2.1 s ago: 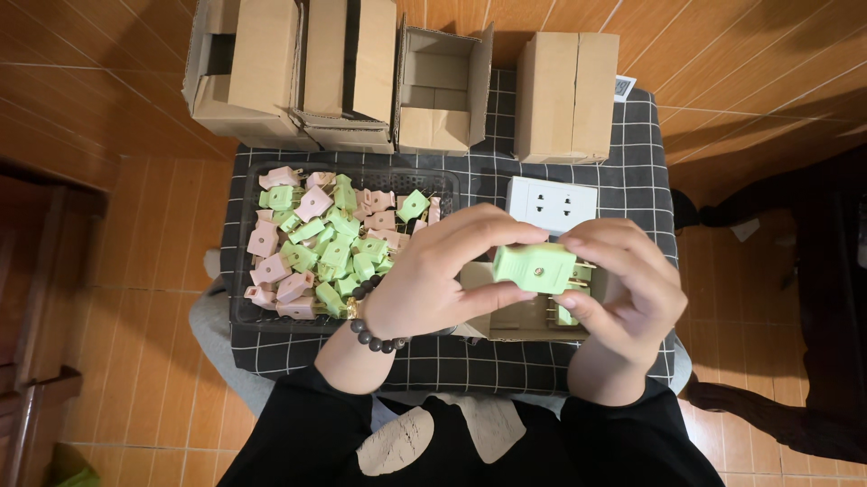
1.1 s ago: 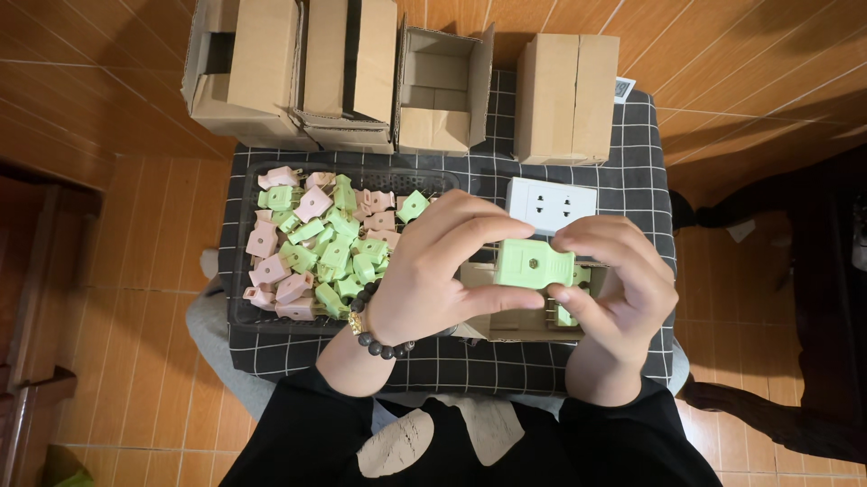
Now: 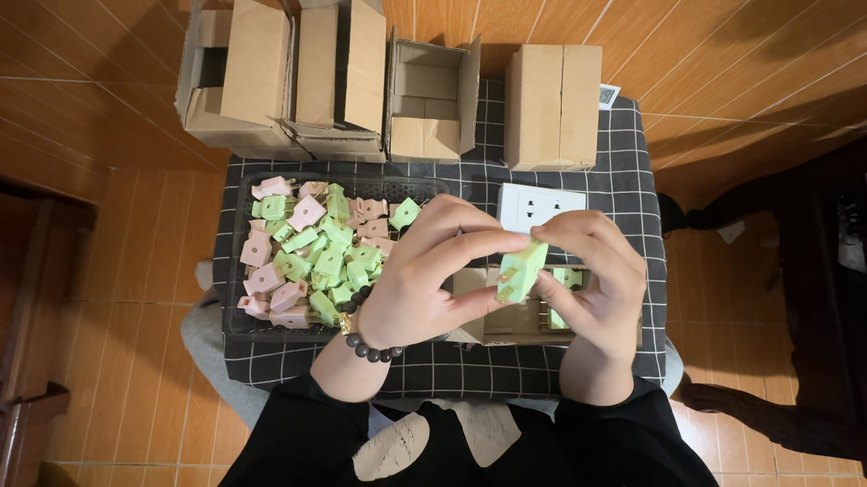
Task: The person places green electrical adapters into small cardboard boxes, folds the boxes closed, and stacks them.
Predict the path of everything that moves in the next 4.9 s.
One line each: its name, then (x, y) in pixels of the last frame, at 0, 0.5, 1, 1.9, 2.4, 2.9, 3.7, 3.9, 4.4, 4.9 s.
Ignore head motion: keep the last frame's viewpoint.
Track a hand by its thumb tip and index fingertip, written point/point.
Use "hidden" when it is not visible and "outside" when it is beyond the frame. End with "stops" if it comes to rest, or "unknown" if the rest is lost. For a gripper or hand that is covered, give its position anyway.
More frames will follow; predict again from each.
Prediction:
green plug adapter: (522, 269) (511, 267) (508, 258) (522, 257) (525, 255) (526, 250) (532, 249) (531, 249) (529, 198) hidden
left hand: (524, 287)/(523, 240) (522, 283)/(525, 234) (517, 280)/(517, 216) (522, 290)/(519, 238) (517, 270)/(522, 228) (519, 269)/(523, 229) (512, 265)/(525, 224) (511, 266)/(523, 219) (527, 219)/(528, 177) (523, 193)/(519, 197)
right hand: (533, 270)/(538, 233) (539, 287)/(562, 232) (529, 286)/(544, 244) (531, 274)/(543, 231) (537, 279)/(559, 243) (534, 269)/(555, 274) (535, 266)/(558, 223) (535, 269)/(557, 221) (610, 207)/(612, 164) (558, 232)/(570, 174)

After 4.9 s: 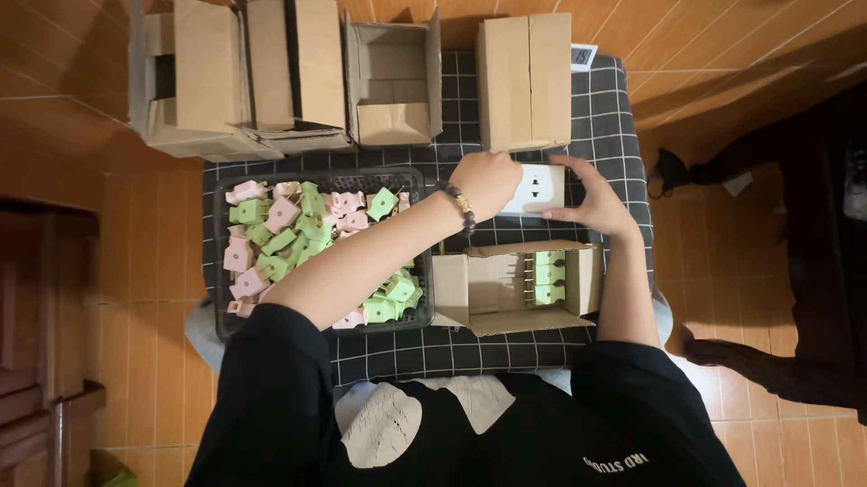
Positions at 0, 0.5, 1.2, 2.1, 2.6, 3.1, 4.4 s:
green plug adapter: hidden hidden hidden hidden (575, 174) (562, 292) hidden
left hand: (505, 182)/(501, 186) (528, 173)/(524, 184) (537, 193)/(542, 201) (547, 182)/(547, 177) (570, 189)/(570, 173) (553, 301)/(564, 276) (508, 291)/(501, 273)

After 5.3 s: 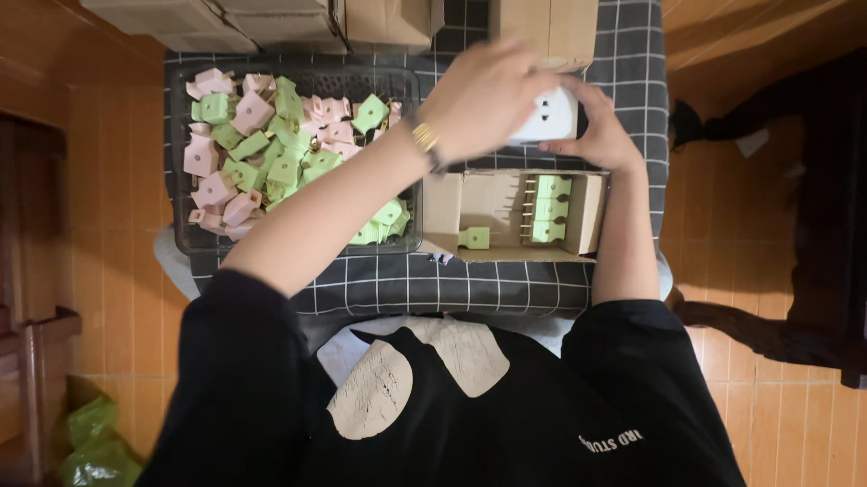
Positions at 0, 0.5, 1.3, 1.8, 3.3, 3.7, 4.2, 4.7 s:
closed cardboard box: (546, 30) outside outside outside outside outside (530, 24) (530, 24)
left hand: (542, 102)/(553, 88) (521, 27)/outside (517, 18)/outside (503, 38)/outside outside/(495, 18) outside/(519, 34) (385, 129)/(389, 132) (376, 138)/(363, 118)
right hand: (541, 149)/(556, 77) (543, 152)/(552, 83) (547, 154)/(551, 81) (566, 117)/(560, 75) outside/(571, 2) outside/(570, 2) (592, 135)/(633, 81) (432, 353)/(410, 331)

